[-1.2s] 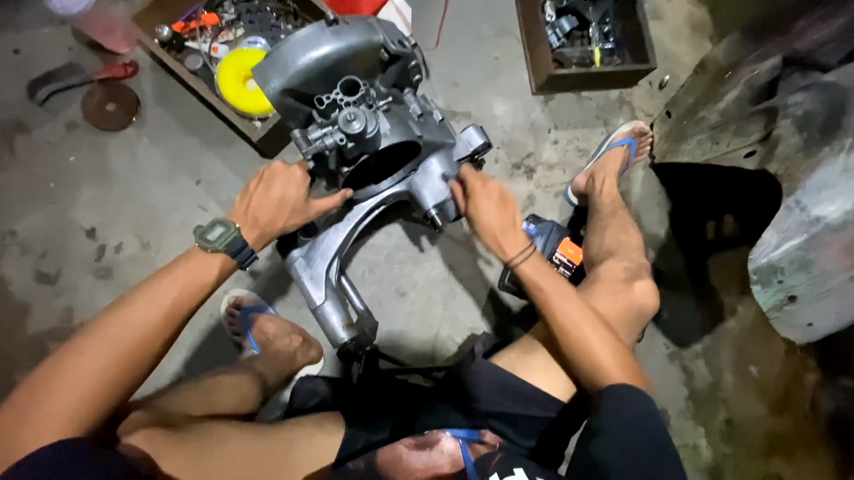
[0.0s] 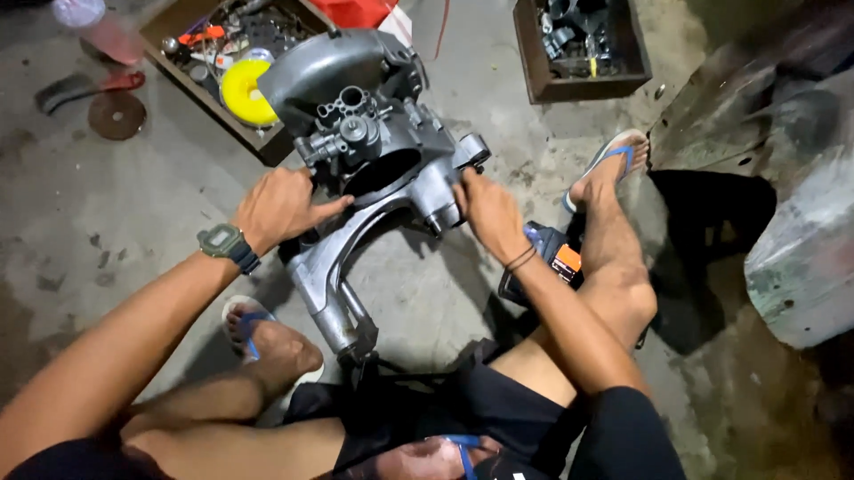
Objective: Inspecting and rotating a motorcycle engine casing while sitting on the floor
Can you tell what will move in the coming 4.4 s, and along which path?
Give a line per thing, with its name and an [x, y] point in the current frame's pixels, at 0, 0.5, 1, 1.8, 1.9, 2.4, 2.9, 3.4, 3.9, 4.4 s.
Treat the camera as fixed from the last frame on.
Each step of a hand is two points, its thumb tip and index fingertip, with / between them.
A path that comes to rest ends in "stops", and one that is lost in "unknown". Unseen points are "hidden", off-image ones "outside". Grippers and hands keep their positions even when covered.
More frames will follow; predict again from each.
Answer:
thin blue-handled tool: [530, 233] [520, 247] [524, 238] [527, 240] [528, 233] [524, 236] [524, 237] [529, 181] [518, 175] [522, 162]
right hand: [453, 196]/[460, 197] [444, 205]/[453, 205] [449, 198]/[458, 198] [452, 197]/[461, 198] [454, 195]/[462, 194] [445, 198]/[455, 202] [450, 196]/[462, 195] [450, 189]/[460, 190] [439, 192]/[452, 193] [440, 175]/[454, 184]

